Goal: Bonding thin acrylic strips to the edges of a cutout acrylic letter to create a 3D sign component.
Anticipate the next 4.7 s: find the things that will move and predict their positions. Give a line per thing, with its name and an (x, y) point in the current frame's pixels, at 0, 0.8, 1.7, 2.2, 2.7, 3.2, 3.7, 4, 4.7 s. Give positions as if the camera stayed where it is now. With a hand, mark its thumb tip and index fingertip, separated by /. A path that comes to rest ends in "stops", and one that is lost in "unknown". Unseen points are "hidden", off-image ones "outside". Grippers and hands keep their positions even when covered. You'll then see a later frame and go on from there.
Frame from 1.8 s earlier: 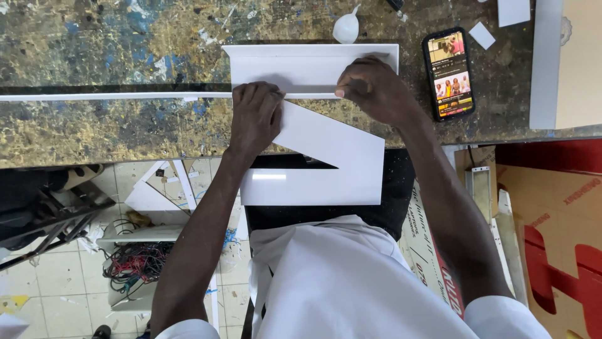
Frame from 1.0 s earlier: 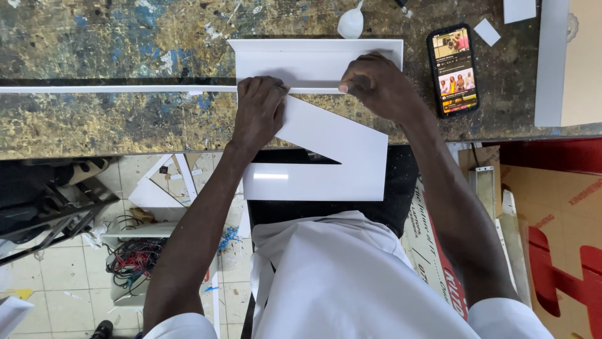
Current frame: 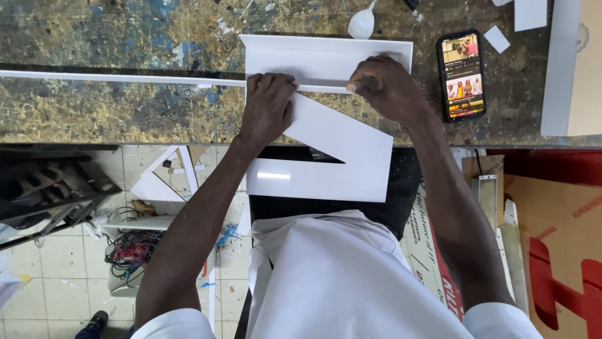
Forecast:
white acrylic letter N: (325, 128) (326, 126) (328, 125) (326, 122) (327, 122) (326, 105) (321, 103) stops
long white acrylic strip: (181, 80) (183, 80) (187, 78) (187, 75) (189, 75) (193, 69) stops
small white glue bottle: (361, 24) (361, 24) (361, 24) (359, 18) outside (353, 56) (333, 57) (333, 55) (338, 53)
left hand: (287, 97)/(295, 88) (288, 97)/(299, 85) (290, 93)/(299, 89) (289, 92)/(296, 91) (289, 98)/(298, 91) (299, 93)/(297, 95) stops
right hand: (347, 88)/(354, 91) (347, 88)/(354, 90) (346, 84)/(353, 88) (366, 24)/outside outside (335, 70)/(340, 50) (317, 71)/(321, 48) (318, 71)/(322, 48) (321, 64)/(327, 48)

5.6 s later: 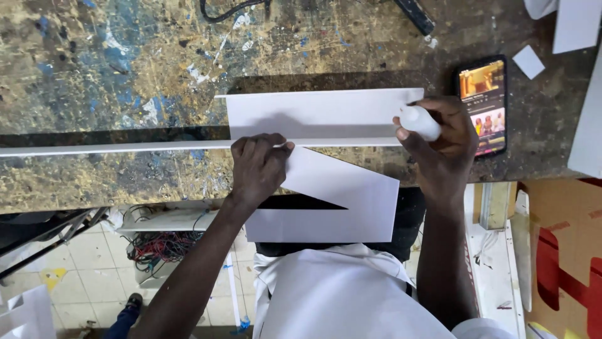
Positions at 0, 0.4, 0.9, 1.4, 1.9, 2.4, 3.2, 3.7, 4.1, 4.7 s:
white acrylic letter N: (325, 175) (324, 179) (325, 180) (321, 179) (322, 182) (321, 185) (321, 187) (319, 179) stops
long white acrylic strip: (169, 146) (165, 154) (170, 156) (162, 155) (156, 157) (160, 158) (162, 161) (154, 154) (157, 160) (161, 155)
small white glue bottle: (419, 122) (438, 122) (455, 122) (471, 37) (473, 43) stops
left hand: (290, 144)/(288, 152) (282, 148)/(288, 150) (282, 148)/(291, 153) (282, 148)/(288, 146) (285, 147)/(288, 148) (283, 149)/(289, 149) stops
right hand: (399, 129)/(424, 108) (424, 127)/(449, 107) (443, 125)/(465, 122) (466, 46)/(489, 57) (357, 147)/(354, 150) (337, 148)/(333, 144) (331, 140)/(324, 147) (330, 143)/(324, 133) (422, 157)/(417, 153) (300, 115)/(294, 104)

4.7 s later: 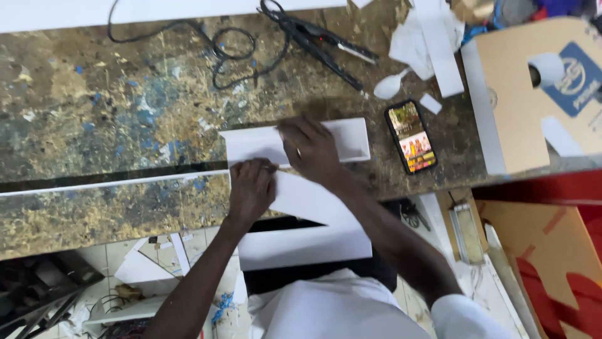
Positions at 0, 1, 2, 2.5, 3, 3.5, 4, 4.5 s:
long white acrylic strip: (177, 176) (167, 180) (164, 181) (167, 179) (166, 178) (166, 180) (163, 181) (165, 175)
black corded hair straightener: (320, 44) (338, 96) (347, 139) (350, 156) (356, 156) (379, 150) (367, 153) (326, 158)
left hand: (273, 174)/(273, 172) (270, 173)/(276, 164) (263, 176)/(272, 165) (265, 171)/(268, 167) stops
right hand: (283, 130)/(278, 124) (325, 118)/(323, 84) (330, 176)/(329, 143) (325, 184)/(326, 151) (329, 187)/(333, 155) (349, 181)/(357, 145) (335, 185)/(345, 145) (285, 186)/(292, 144)

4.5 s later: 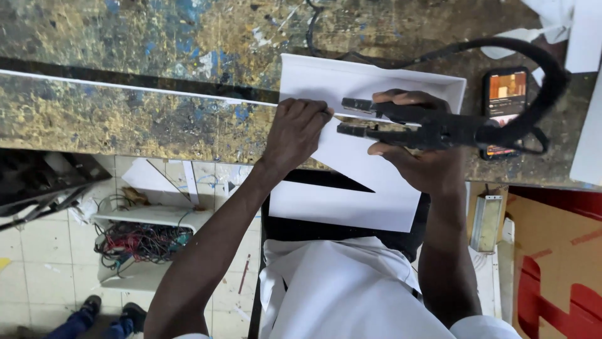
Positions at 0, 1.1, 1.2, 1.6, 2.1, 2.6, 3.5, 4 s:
white acrylic letter N: (356, 153) (343, 147) (343, 147) (342, 147) (341, 147) (340, 145) (343, 148) (353, 153)
black corded hair straightener: (423, 127) (387, 128) (386, 127) (387, 127) (386, 125) (386, 123) (383, 119) (370, 105)
right hand: (370, 153)/(399, 102) (348, 148)/(368, 105) (347, 147)/(367, 103) (347, 146)/(368, 102) (347, 146)/(368, 99) (345, 145)/(366, 99) (339, 141)/(361, 99) (328, 127)/(345, 103)

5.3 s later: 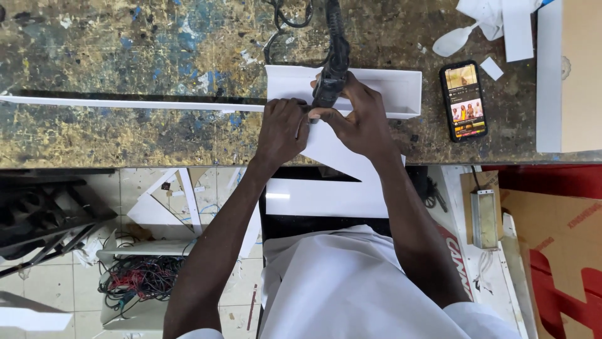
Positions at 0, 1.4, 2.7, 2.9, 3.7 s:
white acrylic letter N: (337, 147) (334, 148) (336, 144) (332, 145) (338, 131)
long white acrylic strip: (202, 106) (197, 107) (200, 133) (199, 125) (193, 134)
black corded hair straightener: (330, 80) (346, 89) (364, 11) stops
left hand: (306, 117)/(307, 112) (295, 116)/(300, 115) (299, 117)/(304, 113) (298, 111)/(302, 108) (300, 100)/(314, 83)
right hand: (310, 107)/(319, 85) (315, 116)/(323, 79) (374, 75)/(372, 71) (378, 77)/(375, 78) (407, 68)/(402, 68)

